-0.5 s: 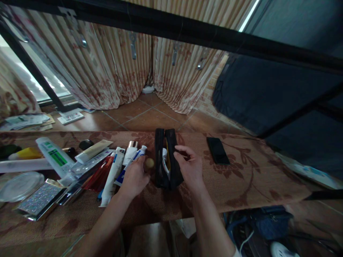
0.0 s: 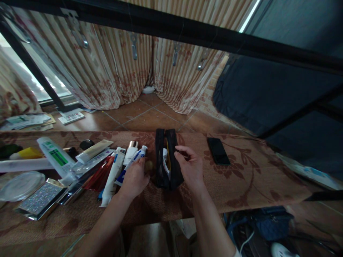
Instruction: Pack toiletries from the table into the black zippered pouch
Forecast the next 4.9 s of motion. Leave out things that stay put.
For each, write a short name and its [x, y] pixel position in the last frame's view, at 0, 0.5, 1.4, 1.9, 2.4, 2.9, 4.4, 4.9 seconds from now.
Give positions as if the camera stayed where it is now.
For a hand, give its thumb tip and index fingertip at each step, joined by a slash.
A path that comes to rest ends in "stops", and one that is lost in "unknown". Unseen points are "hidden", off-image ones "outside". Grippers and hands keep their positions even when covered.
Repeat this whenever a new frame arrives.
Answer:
small bottle with gold cap: [148, 166] [148, 165] [148, 165] [148, 166] [148, 165] [148, 165] [147, 160] [146, 159]
left hand: [146, 173]/[149, 163] [143, 173]/[148, 159] [144, 173]/[148, 158] [144, 173]/[148, 157] [144, 174]/[148, 158] [144, 174]/[148, 159] [148, 165]/[149, 155] [145, 164]/[148, 154]

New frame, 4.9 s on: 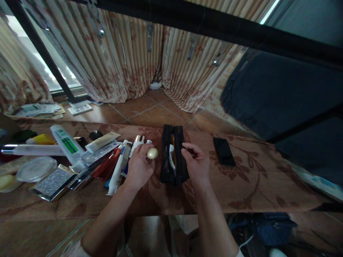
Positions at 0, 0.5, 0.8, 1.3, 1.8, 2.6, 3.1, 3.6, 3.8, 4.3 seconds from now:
small bottle with gold cap: [152, 153] [150, 153] [149, 153] [149, 154] [149, 153] [149, 154] [147, 153] [149, 152] [148, 152] [146, 147]
left hand: [151, 158]/[154, 148] [152, 157]/[152, 147] [156, 154]/[151, 146] [155, 155]/[151, 147] [157, 155]/[151, 148] [159, 155]/[153, 151] [157, 153]/[151, 147] [156, 153]/[151, 144] [156, 154]/[151, 145] [151, 151]/[148, 141]

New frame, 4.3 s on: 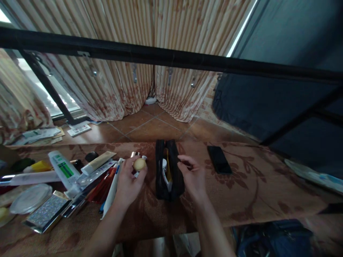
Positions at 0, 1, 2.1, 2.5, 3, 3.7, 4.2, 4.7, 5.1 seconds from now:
small bottle with gold cap: [139, 165] [168, 154] hidden hidden hidden hidden hidden hidden hidden
white tube with blue end: [111, 193] [111, 193] [111, 193] [111, 193] [111, 193] [111, 193] [111, 193] [116, 187] [109, 182]
left hand: [145, 168]/[141, 159] [167, 157]/[169, 152] [151, 256]/[158, 252] outside outside outside [99, 243]/[98, 227] [116, 211]/[109, 208] [110, 211]/[110, 205]
right hand: [181, 164]/[178, 158] [183, 164]/[178, 156] [185, 175]/[180, 170] [180, 237]/[176, 227] outside outside outside outside outside

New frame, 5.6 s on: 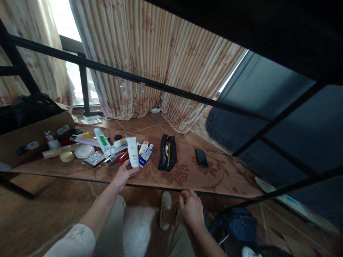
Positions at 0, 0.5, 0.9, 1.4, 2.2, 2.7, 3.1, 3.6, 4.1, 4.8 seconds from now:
white tube with blue end: [133, 152] [135, 153] [138, 154] [138, 155] [135, 156] [136, 154] [135, 156] [134, 157] [135, 157] [146, 157]
left hand: [140, 168]/[136, 161] [140, 172]/[138, 163] [141, 172]/[140, 162] [143, 170]/[140, 163] [135, 160]/[136, 164] [135, 162]/[135, 164] [134, 161]/[135, 163] [135, 161]/[134, 165] [131, 160]/[133, 161] [144, 170]/[142, 164]
right hand: [183, 197]/[181, 194] [180, 194]/[184, 185] [180, 192]/[183, 187] [180, 192]/[182, 188] [179, 193]/[180, 188] [179, 194]/[180, 189] [179, 194]/[180, 189] [178, 194]/[180, 189] [178, 194]/[179, 189] [166, 192]/[167, 186]

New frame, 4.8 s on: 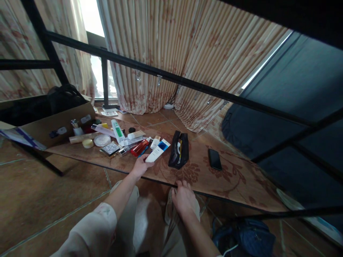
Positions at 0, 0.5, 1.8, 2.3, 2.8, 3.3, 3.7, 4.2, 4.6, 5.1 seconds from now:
white tube with blue end: [157, 151] [158, 153] [152, 165] [152, 165] [151, 165] [151, 166] [151, 165] [151, 165] [149, 164] [150, 161]
left hand: [155, 164]/[153, 158] [154, 165]/[153, 159] [140, 168]/[142, 159] [139, 162]/[137, 157] [140, 160]/[138, 157] [139, 161]/[137, 157] [138, 161]/[137, 157] [137, 156]/[136, 156] [138, 156]/[136, 155] [136, 154]/[136, 153]
right hand: [175, 189]/[176, 183] [174, 188]/[175, 183] [164, 169]/[163, 169] [164, 169]/[163, 170] [159, 173]/[163, 167] [159, 175]/[161, 169] [160, 176]/[160, 170] [162, 169]/[161, 170] [166, 166]/[161, 172] [166, 167]/[160, 167]

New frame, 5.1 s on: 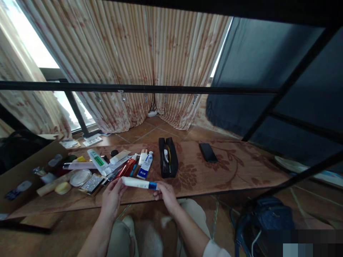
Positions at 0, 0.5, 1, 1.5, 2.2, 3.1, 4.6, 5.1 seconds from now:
white tube with blue end: [139, 183] [143, 183] [146, 180] [146, 179] [147, 177] [144, 177] stops
left hand: [121, 181]/[121, 179] [135, 179]/[134, 177] [149, 182]/[148, 179] [146, 180]/[147, 178] [148, 188]/[149, 179] [147, 183]/[146, 177] [147, 185]/[147, 181] [148, 185]/[148, 182]
right hand: [157, 184]/[152, 185] [150, 197]/[150, 183] [151, 194]/[151, 186] stops

